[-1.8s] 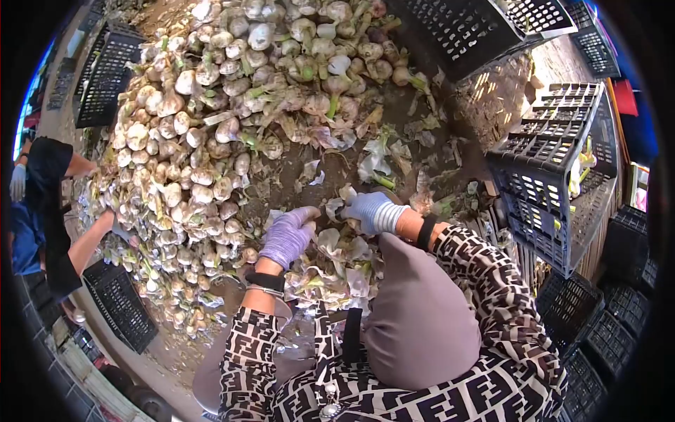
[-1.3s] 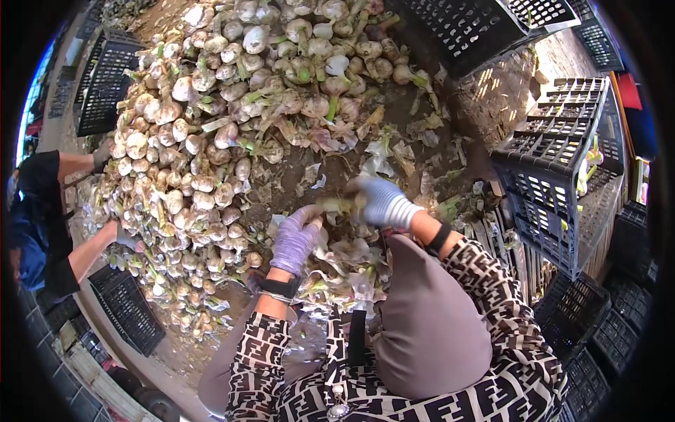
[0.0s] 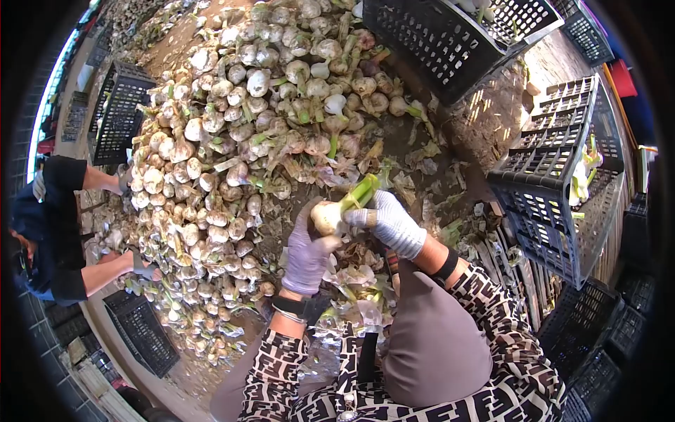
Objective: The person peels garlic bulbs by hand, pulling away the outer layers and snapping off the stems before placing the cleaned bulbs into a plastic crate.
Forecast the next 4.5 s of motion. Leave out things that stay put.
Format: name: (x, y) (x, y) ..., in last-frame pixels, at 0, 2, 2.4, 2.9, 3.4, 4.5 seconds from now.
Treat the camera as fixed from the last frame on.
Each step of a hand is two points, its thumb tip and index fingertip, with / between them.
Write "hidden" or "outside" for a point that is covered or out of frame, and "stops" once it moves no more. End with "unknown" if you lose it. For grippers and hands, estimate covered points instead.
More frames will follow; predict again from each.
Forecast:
garlic bulb with green stem: (327, 217) (478, 144) hidden hidden hidden hidden
garlic bulb with green stem: (349, 146) (349, 146) (319, 148) (315, 206) (327, 216) (333, 208)
left hand: (329, 235)/(323, 203) (344, 242)/(337, 236) (368, 352)/(372, 344) (319, 203)/(306, 181) (331, 228)/(325, 189) (346, 219)/(325, 190)
right hand: (349, 220)/(340, 207) (494, 151)/(468, 135) (330, 158)/(323, 134) (327, 202)/(329, 175) (337, 200)/(335, 193) (353, 194)/(349, 195)

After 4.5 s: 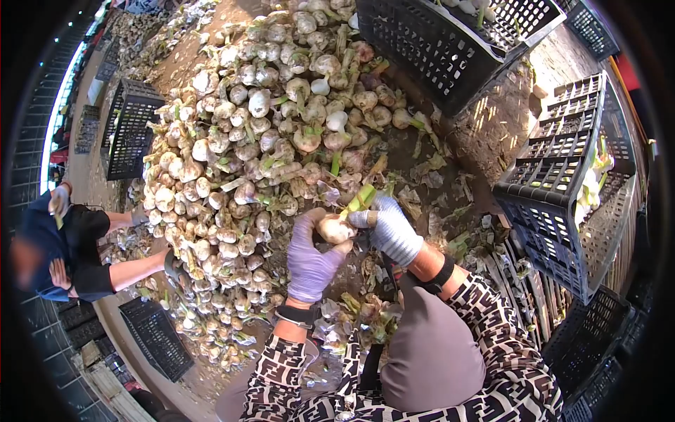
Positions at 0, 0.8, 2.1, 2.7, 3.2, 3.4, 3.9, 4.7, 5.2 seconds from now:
garlic bulb with green stem: (334, 228) (325, 237) (368, 207) (402, 184) outside outside hidden hidden hidden
garlic bulb with green stem: (336, 140) (336, 140) (336, 140) (336, 140) (336, 140) (336, 140) (336, 148) (346, 220) (334, 221)
left hand: (345, 241)/(323, 213) (295, 223)/(343, 232) (343, 258)/(345, 250) (357, 259)/(361, 250) (358, 338)/(360, 332) (362, 309)/(365, 298) (332, 250)/(336, 239) (355, 230)/(342, 196) (316, 217)/(334, 209)
right hand: (351, 216)/(347, 217) (353, 236)/(339, 224) (392, 188)/(391, 195) (427, 172)/(417, 175) (557, 40)/(525, 14) (366, 119)/(367, 100) (357, 168)/(344, 146) (350, 200)/(350, 191) (361, 216)/(352, 202)

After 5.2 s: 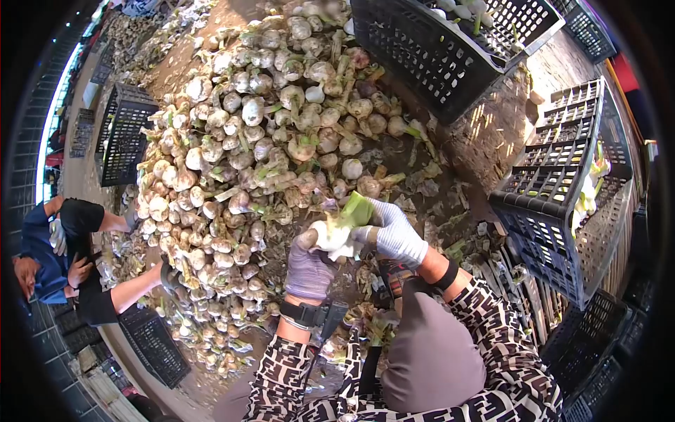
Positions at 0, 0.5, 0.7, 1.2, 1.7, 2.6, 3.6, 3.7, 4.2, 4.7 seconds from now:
garlic bulb with green stem: (329, 234) (327, 240) (334, 249) (336, 247) (361, 231) (331, 264) (333, 261) (331, 259) (335, 268) (333, 285)
garlic bulb with green stem: (368, 187) (368, 187) (368, 187) (368, 187) (368, 187) (366, 186) (349, 240) (347, 241) (352, 234) (338, 249)
left hand: (311, 231)/(329, 222) (329, 230)/(342, 224) (313, 227)/(349, 228) (311, 224)/(353, 240) (332, 228)/(322, 210) (331, 250)/(340, 245) (347, 257)/(345, 223) (347, 257)/(342, 223) (344, 253)/(340, 218) (332, 258)/(347, 242)
right hand: (357, 230)/(347, 215) (356, 245)/(340, 228) (361, 261)/(346, 239) (372, 238)/(364, 201) (382, 209)/(364, 217) (361, 204)/(375, 180) (362, 216)/(359, 216) (364, 225)/(361, 222) (372, 225)/(364, 225) (365, 244)/(357, 236)

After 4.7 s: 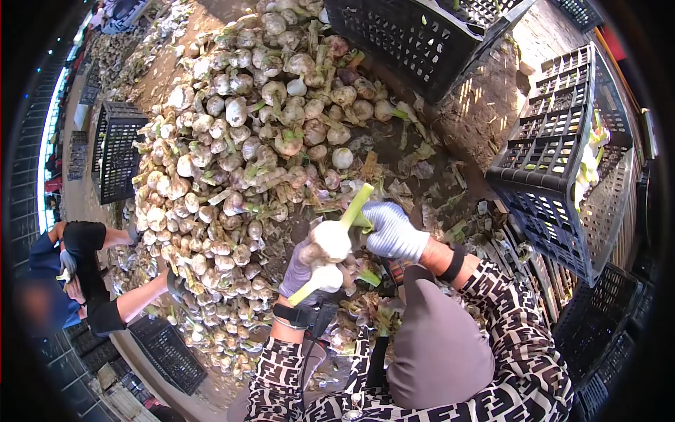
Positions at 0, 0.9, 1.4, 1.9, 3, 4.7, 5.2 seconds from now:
garlic bulb with green stem: (328, 279) (335, 257) (331, 287) (344, 287) (316, 240) hidden hidden
garlic bulb with green stem: (330, 242) (372, 218) (367, 206) (354, 223) (364, 251) (415, 35) hidden
left hand: (323, 251)/(339, 233) (336, 229)/(345, 223) (349, 263)/(345, 258) (332, 267)/(349, 259) (303, 213)/(308, 212) (353, 261)/(353, 249) (344, 251)/(349, 236)
right hand: (358, 234)/(349, 226) (380, 190)/(368, 190) (388, 183)/(383, 187) (362, 216)/(348, 209) (366, 221)/(350, 206) (415, 26)/(395, 21) (391, 123)/(385, 110)

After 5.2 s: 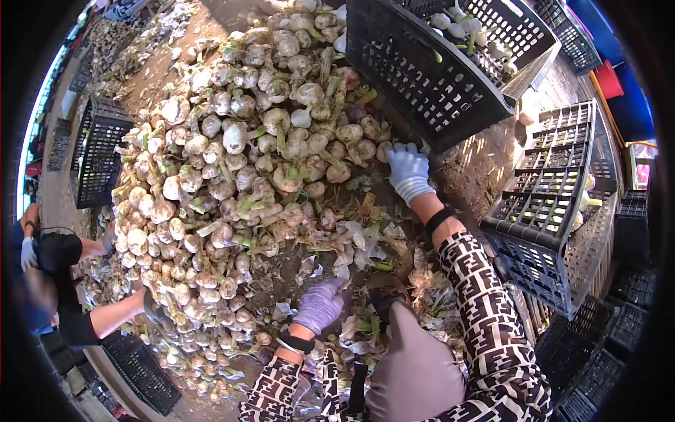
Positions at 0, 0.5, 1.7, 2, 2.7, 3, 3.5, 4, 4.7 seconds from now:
garlic bulb with green stem: (386, 152) (323, 233) (321, 284) (323, 273) (361, 238) (345, 258) (346, 258) (353, 253) (353, 245)
left hand: (341, 293)/(345, 279) (336, 251)/(314, 215) (325, 281)/(328, 272) (302, 265)/(339, 269) (331, 303)/(332, 287) (337, 267)/(340, 266) (329, 266)/(338, 272) (327, 278)/(335, 278) (330, 270)/(339, 271)
right hand: (393, 167)/(389, 153) (359, 225)/(346, 206) (348, 277)/(332, 262) (353, 264)/(344, 235) (374, 222)/(374, 224) (362, 243)/(359, 243) (364, 244)/(360, 246) (371, 233)/(363, 240) (365, 240)/(364, 241)

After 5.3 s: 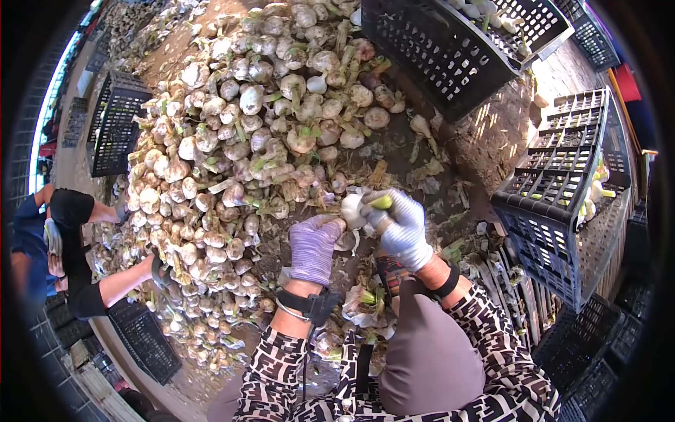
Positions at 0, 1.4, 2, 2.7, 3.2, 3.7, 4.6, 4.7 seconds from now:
garlic bulb with green stem: (304, 174) (301, 168) (327, 201) (325, 211) (325, 230) (342, 217) (465, 166) (591, 160)
left hand: (342, 222)/(344, 219) (309, 208)/(293, 179) (351, 219)/(325, 182) (292, 187)/(328, 200) (306, 213)/(332, 222) (330, 212)/(339, 203) (343, 300)/(343, 282) (343, 308)/(343, 294)
right hand: (371, 208)/(372, 203) (329, 155)/(329, 145) (339, 184)/(342, 164) (358, 215)/(345, 173) (358, 227)/(333, 205) (363, 205)/(352, 188) (480, 164)/(470, 154) (536, 178)/(523, 139)

